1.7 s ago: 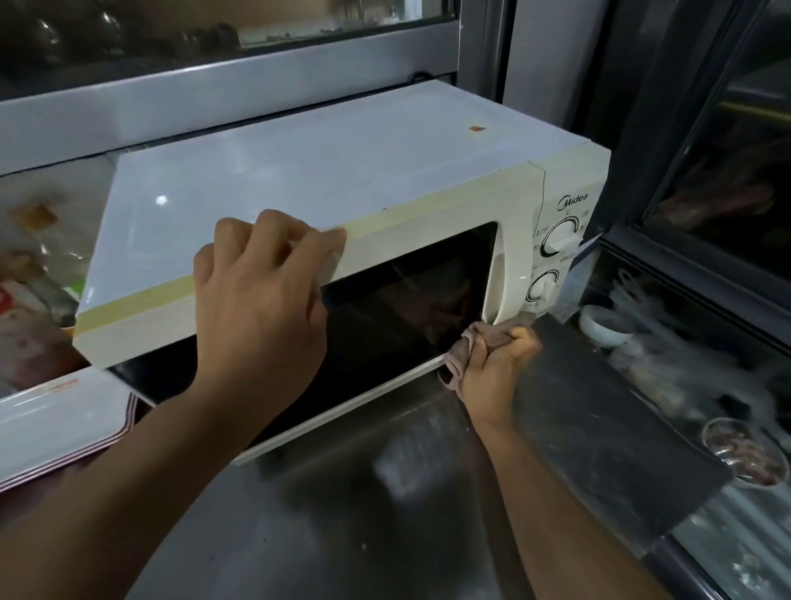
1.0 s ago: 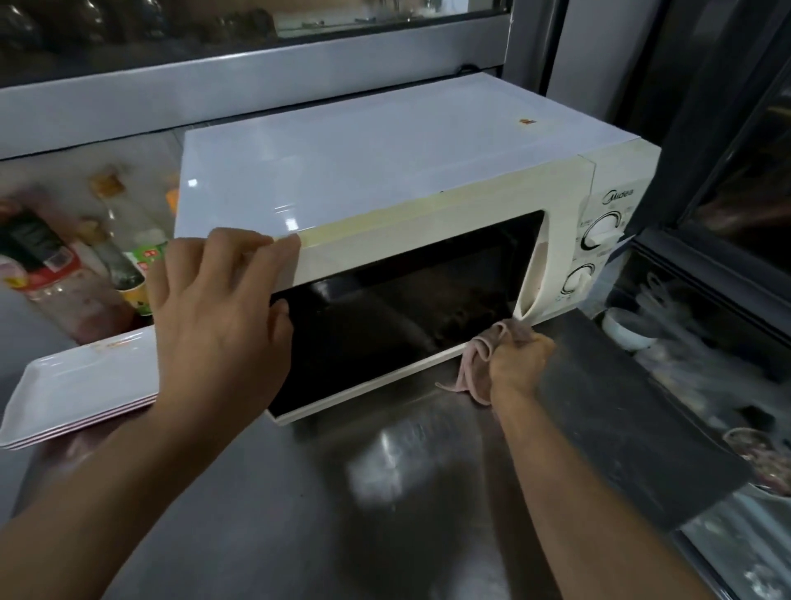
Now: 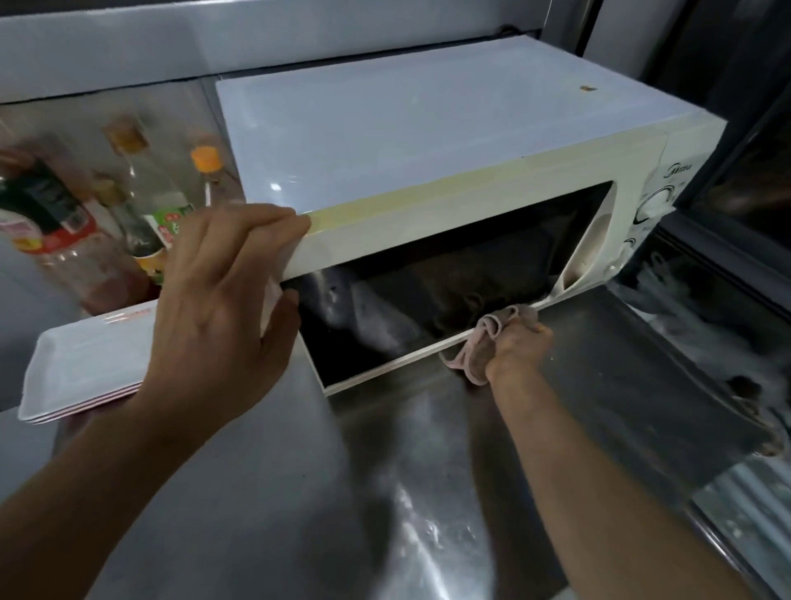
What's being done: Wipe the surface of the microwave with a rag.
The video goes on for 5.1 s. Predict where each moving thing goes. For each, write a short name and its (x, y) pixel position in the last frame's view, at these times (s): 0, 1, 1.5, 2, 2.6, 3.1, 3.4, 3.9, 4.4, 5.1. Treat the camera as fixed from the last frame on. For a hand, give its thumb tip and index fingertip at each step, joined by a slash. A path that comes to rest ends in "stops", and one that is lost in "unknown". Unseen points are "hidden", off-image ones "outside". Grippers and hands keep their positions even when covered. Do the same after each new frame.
pinkish-brown rag: (487, 339) (321, 417) (297, 313) (315, 390) (293, 318) (422, 276) (359, 302) (421, 314) (442, 323) (479, 318)
left hand: (280, 281)/(289, 222) (196, 276)/(283, 218) (199, 262)/(283, 215) (204, 284)/(283, 223) (201, 271)/(284, 223) (249, 247)/(286, 230) (252, 259)/(284, 234) (255, 255)/(281, 234) (255, 259)/(281, 234) (330, 223)/(344, 212)
right hand: (515, 316)/(503, 314) (338, 389)/(345, 391) (292, 316)/(304, 307) (320, 397)/(324, 388) (294, 332)/(306, 314) (435, 288)/(451, 251) (360, 319)/(379, 279) (431, 319)/(443, 293) (444, 334)/(465, 312) (460, 332)/(486, 311)

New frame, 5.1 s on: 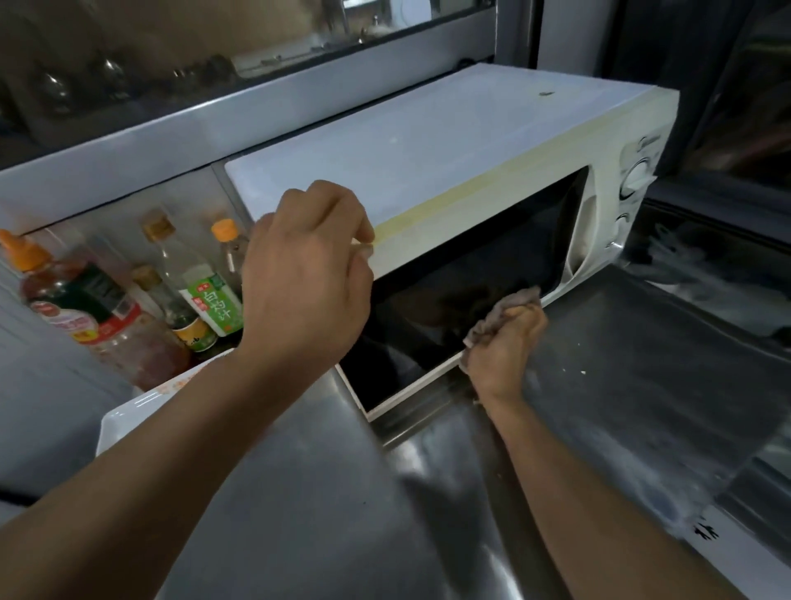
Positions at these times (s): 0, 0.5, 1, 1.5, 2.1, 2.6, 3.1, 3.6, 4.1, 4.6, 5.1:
pinkish-brown rag: (501, 317) (479, 265) (512, 224) (544, 209) (538, 282) (505, 323) (519, 265) (510, 287) (535, 304) (500, 339) (483, 345)
left hand: (351, 252)/(361, 240) (396, 220)/(410, 214) (434, 207)/(450, 199) (440, 201)/(456, 197) (442, 203)/(457, 195) (438, 204)/(454, 197) (403, 240)/(428, 208) (399, 237)/(425, 208) (399, 235)/(422, 206) (354, 265)/(358, 236) (351, 267)/(363, 238)
right hand: (485, 333)/(506, 309) (472, 285)/(493, 254) (505, 228)/(531, 199) (532, 240)/(559, 190) (533, 296)/(555, 261) (501, 332)/(521, 300) (514, 287)/(537, 238) (499, 310)/(530, 254) (534, 308)/(557, 278) (515, 331)/(528, 309) (490, 342)/(511, 321)

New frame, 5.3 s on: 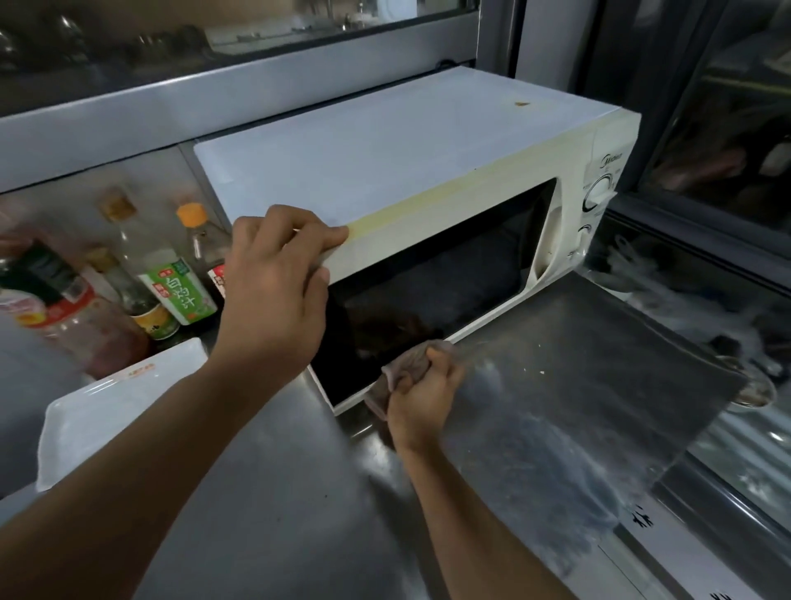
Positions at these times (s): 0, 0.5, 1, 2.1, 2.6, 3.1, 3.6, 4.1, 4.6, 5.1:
pinkish-brown rag: (403, 374) (435, 374) (517, 254) (500, 288) (471, 326) (455, 345) (522, 320) (518, 315) (434, 361) (332, 432)
left hand: (314, 270)/(334, 235) (312, 272)/(344, 228) (376, 237)/(399, 203) (385, 226)/(397, 205) (390, 219)/(398, 201) (358, 264)/(386, 214) (409, 217)/(423, 199) (420, 207)/(421, 205) (316, 258)/(329, 232) (235, 320)/(283, 257)
right hand: (416, 377)/(430, 351) (456, 377)/(456, 349) (527, 257)/(549, 238) (516, 283)/(521, 269) (484, 320)/(510, 293) (472, 336)/(488, 313) (551, 292)/(557, 282) (542, 290)/(551, 282) (452, 339)/(469, 331) (351, 400)/(365, 399)

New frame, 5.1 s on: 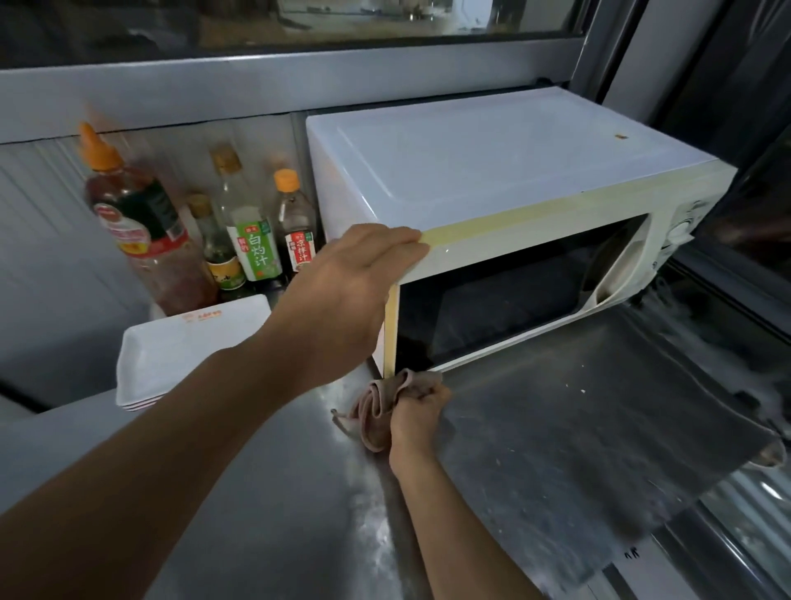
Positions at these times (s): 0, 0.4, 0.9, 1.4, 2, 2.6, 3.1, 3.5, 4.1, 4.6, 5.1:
pinkish-brown rag: (383, 406) (369, 436) (393, 417) (336, 402) (308, 322) (393, 249) (388, 285) (366, 230) (352, 187) (348, 181) (341, 158)
left hand: (362, 286)/(414, 239) (274, 321)/(323, 256) (199, 429)/(207, 332) (95, 418)/(130, 328) (91, 305)/(139, 267) (268, 196)/(307, 142) (297, 171)/(328, 135) (294, 156)/(337, 128) (291, 144)/(331, 121) (275, 137)/(326, 109) (273, 145)/(321, 120)
right hand: (406, 380)/(417, 381) (385, 418)/(393, 399) (413, 415)/(410, 370) (362, 404)/(353, 348) (306, 353)/(318, 287) (378, 284)/(370, 232) (378, 317)/(364, 267) (354, 258)/(351, 196) (337, 223)/(334, 158) (337, 229)/(329, 164) (330, 202)/(315, 143)

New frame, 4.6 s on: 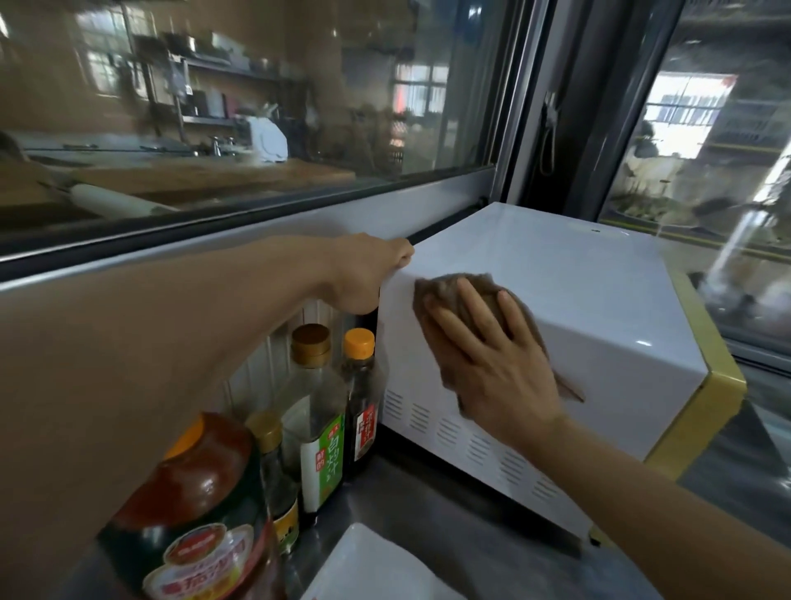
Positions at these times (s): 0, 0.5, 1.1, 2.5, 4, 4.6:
pinkish-brown rag: (470, 322) (438, 298) (431, 320) (535, 386) (460, 424) (433, 422)
left hand: (356, 294)/(410, 250) (358, 305)/(409, 262) (356, 301)/(410, 248) (409, 365)/(460, 270) (398, 367)/(457, 269) (401, 362)/(457, 269)
right hand: (464, 380)/(435, 308) (425, 352)/(396, 289) (426, 374)/(392, 324) (538, 432)/(501, 366) (452, 463)/(414, 418) (425, 453)/(386, 420)

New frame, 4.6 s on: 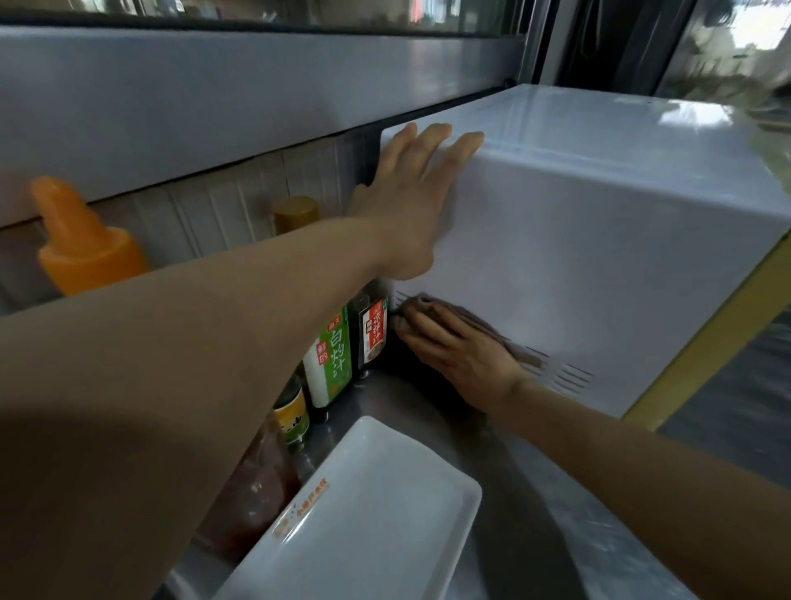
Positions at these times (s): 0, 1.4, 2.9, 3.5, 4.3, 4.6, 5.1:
pinkish-brown rag: (447, 324) (569, 390) (704, 339) (617, 447) (736, 430) outside hidden
left hand: (407, 251)/(471, 132) (412, 253)/(468, 137) (512, 278)/(595, 161) (518, 282)/(589, 164) (543, 313)/(612, 158) (659, 472)/(696, 284) unknown
right hand: (440, 356)/(397, 323) (580, 438)/(527, 392) (690, 348)/(766, 316) (621, 436)/(652, 428) (743, 435)/(718, 382) outside unknown

